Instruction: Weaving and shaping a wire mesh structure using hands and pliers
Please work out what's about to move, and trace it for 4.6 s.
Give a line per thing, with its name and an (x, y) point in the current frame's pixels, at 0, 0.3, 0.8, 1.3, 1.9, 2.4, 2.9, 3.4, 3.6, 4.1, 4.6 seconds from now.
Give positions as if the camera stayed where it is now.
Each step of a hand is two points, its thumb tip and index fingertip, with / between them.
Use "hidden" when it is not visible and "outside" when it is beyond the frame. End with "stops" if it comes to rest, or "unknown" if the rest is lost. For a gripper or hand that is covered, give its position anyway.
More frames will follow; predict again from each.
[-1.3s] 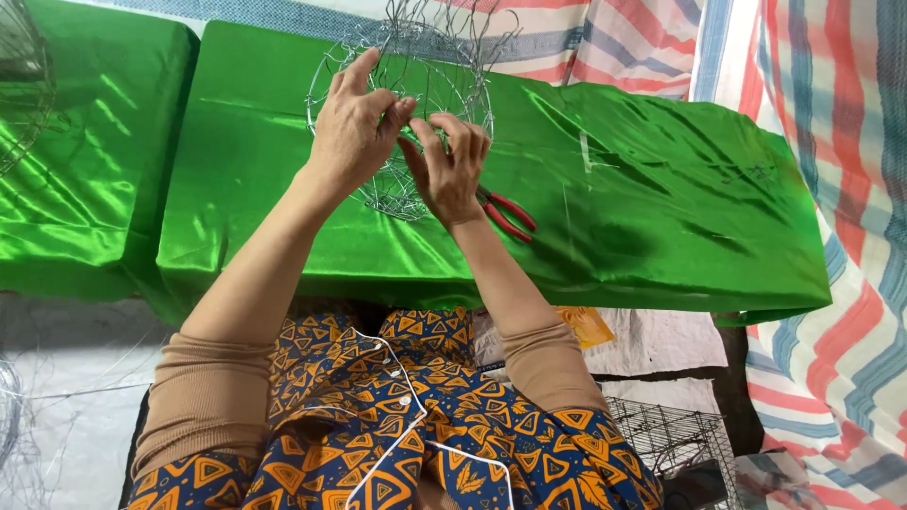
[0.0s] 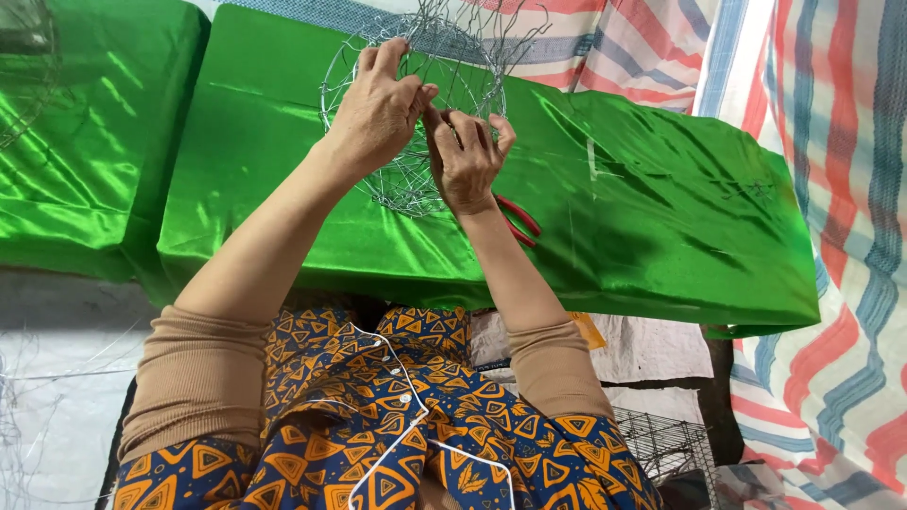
left hand: (434, 87)/(412, 102) (441, 87)/(417, 106) (452, 86)/(422, 109) (452, 89)/(424, 110) (440, 84)/(414, 100) (436, 88)/(414, 93) (436, 95)/(413, 64) (419, 121)/(419, 67) (410, 116)/(414, 69) (410, 108)/(408, 83) (382, 78)/(388, 71)
right hand: (435, 115)/(433, 112) (443, 117)/(443, 107) (452, 117)/(459, 114) (450, 120)/(456, 115) (462, 128)/(460, 106) (445, 132)/(460, 114) (453, 129)/(455, 120) (447, 134)/(451, 119) (446, 133)/(451, 119) (447, 138)/(454, 103) (446, 144)/(451, 117)

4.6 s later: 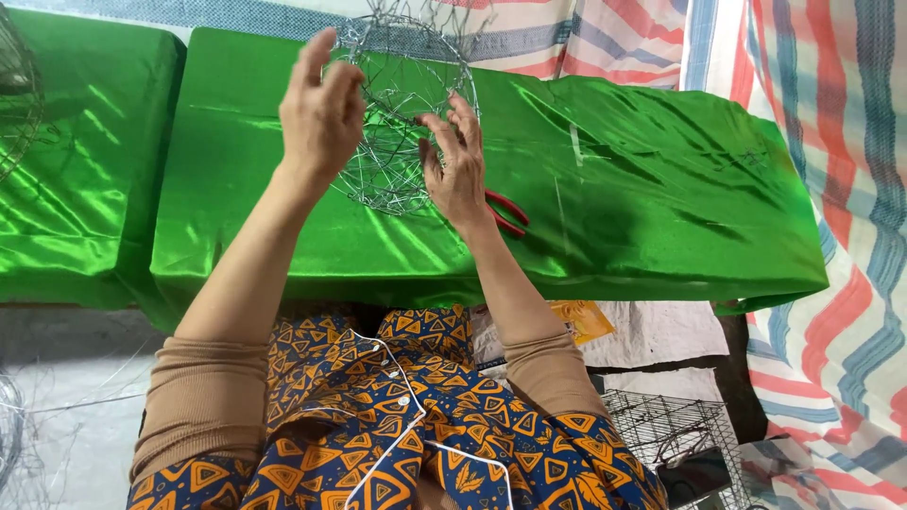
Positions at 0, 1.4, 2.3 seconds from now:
left hand: (349, 84)/(354, 76) (392, 94)/(375, 72) (365, 116)/(375, 85)
right hand: (423, 143)/(424, 116) (426, 131)/(430, 97) (426, 136)/(427, 103)

